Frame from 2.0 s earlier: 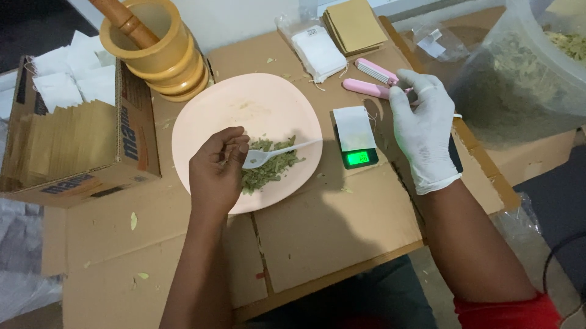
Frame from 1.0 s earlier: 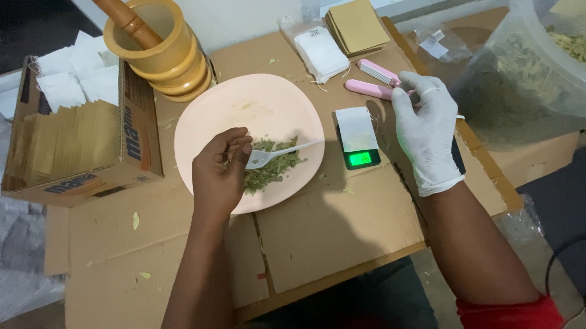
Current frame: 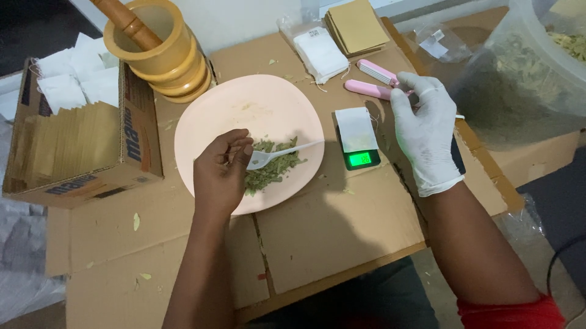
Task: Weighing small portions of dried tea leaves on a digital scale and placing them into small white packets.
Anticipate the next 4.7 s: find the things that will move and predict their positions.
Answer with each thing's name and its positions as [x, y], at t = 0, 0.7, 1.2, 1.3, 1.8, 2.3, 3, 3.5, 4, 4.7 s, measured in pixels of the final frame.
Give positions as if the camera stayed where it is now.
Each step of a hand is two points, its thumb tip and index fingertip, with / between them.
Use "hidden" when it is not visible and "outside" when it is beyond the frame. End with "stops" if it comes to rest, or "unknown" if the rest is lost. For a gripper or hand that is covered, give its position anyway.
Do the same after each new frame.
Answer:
small white tea packet: [355, 130] [355, 130] [355, 131] [356, 131] [344, 135] [323, 196] [357, 125] [353, 127] stops
right hand: [397, 92]/[401, 74] [364, 102]/[359, 91] [357, 103]/[353, 88] [359, 105]/[354, 88] [359, 117]/[352, 86] [329, 195]/[321, 177] [355, 112]/[354, 80] [347, 117]/[343, 90] [355, 100]/[356, 73] [385, 99]/[387, 77]

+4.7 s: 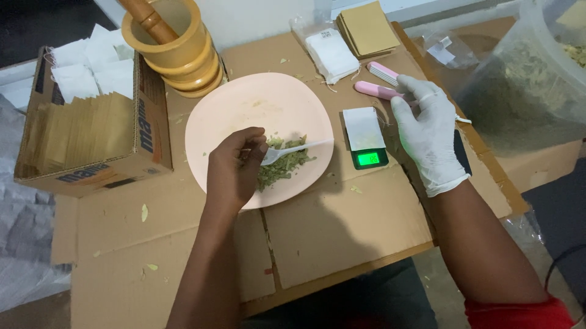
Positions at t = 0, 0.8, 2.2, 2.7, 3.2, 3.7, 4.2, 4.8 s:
right hand: [396, 99]/[399, 78] [398, 100]/[397, 78] [382, 109]/[376, 94] [382, 171]/[384, 153] [382, 168]/[383, 157] [395, 163]/[393, 146] [399, 160]/[397, 144] [401, 159]/[398, 145]

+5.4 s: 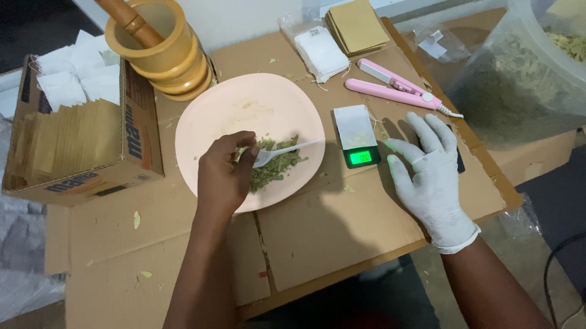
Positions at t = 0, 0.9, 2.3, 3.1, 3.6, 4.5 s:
small white tea packet: [354, 127] [353, 130] [355, 132] [338, 121] [288, 150] [284, 149]
left hand: [252, 147]/[251, 133] [251, 149]/[249, 134] [251, 151]/[253, 139] [259, 149]/[258, 132] [275, 155]/[273, 152] [271, 152]/[269, 145]
right hand: [394, 158]/[390, 143] [352, 109]/[344, 102] [364, 91]/[351, 75] [347, 112]/[338, 85] [356, 130]/[351, 98] [373, 165]/[373, 156]

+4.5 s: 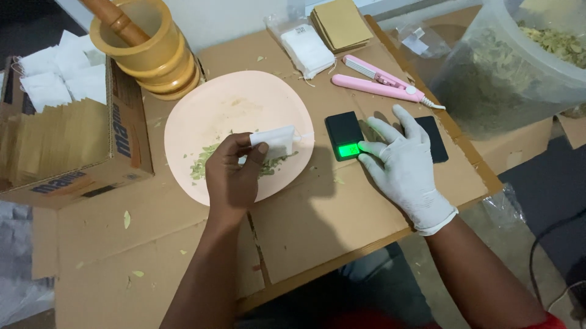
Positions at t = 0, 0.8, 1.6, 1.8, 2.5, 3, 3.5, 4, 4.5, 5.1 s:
small white tea packet: [274, 143] [282, 144] [345, 105] [346, 117] [342, 121] stops
left hand: [260, 146]/[259, 139] [270, 148]/[268, 143] [272, 151]/[273, 147] [273, 151]/[273, 146] [270, 148]/[272, 142] [275, 152]/[276, 147] stops
right hand: [361, 157]/[361, 149] [349, 144]/[346, 111] [359, 92]/[349, 62] [356, 104]/[339, 81] [341, 110]/[334, 87] [364, 90]/[344, 59] [380, 78]/[378, 60] stops

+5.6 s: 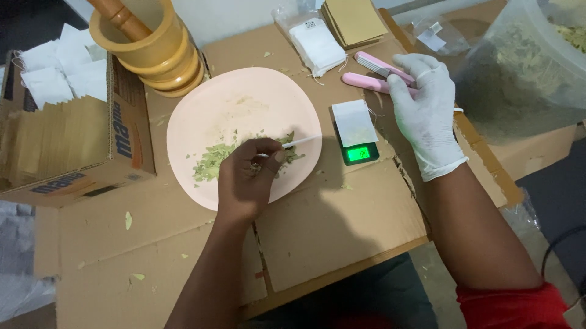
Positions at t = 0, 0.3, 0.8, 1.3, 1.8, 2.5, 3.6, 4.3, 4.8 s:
small white tea packet: [354, 123] [354, 123] [354, 123] [354, 123] [354, 123] [353, 125] [212, 140] [196, 130] [195, 131]
white plastic spoon: [287, 145] [287, 145] [287, 145] [287, 145] [287, 145] [287, 145] [287, 145] [266, 149] [264, 117]
left hand: [281, 154]/[280, 149] [280, 153]/[281, 149] [280, 153]/[281, 149] [280, 154]/[281, 149] [281, 153]/[282, 149] [280, 154]/[281, 149] [227, 143]/[218, 134] [183, 132]/[185, 133] [182, 133]/[184, 133]
right hand: [395, 77]/[395, 58] [396, 78]/[393, 59] [396, 77]/[393, 59] [393, 77]/[392, 59] [388, 79]/[389, 61] [357, 103]/[350, 96] [224, 118]/[218, 119] [281, 150]/[281, 144] [283, 114]/[280, 115]

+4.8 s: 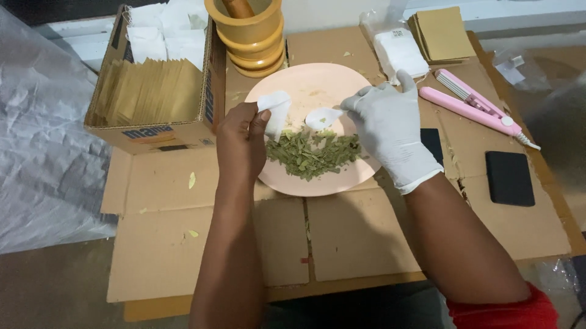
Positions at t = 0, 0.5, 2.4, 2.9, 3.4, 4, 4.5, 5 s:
white plastic spoon: [337, 113] [339, 129] [345, 128] [337, 140] [328, 135] [326, 132] [326, 148] [330, 141]
left hand: [263, 112]/[263, 112] [264, 111]/[255, 128] [270, 110]/[255, 133] [268, 111]/[258, 127] [266, 110]/[265, 118] [265, 110]/[263, 116] stops
right hand: [353, 114]/[349, 115] [394, 79]/[375, 100] [370, 116]/[356, 130] [397, 82]/[374, 105] [334, 134]/[334, 134] [335, 135]/[337, 133] [337, 139]/[337, 143] [338, 138]/[340, 139]

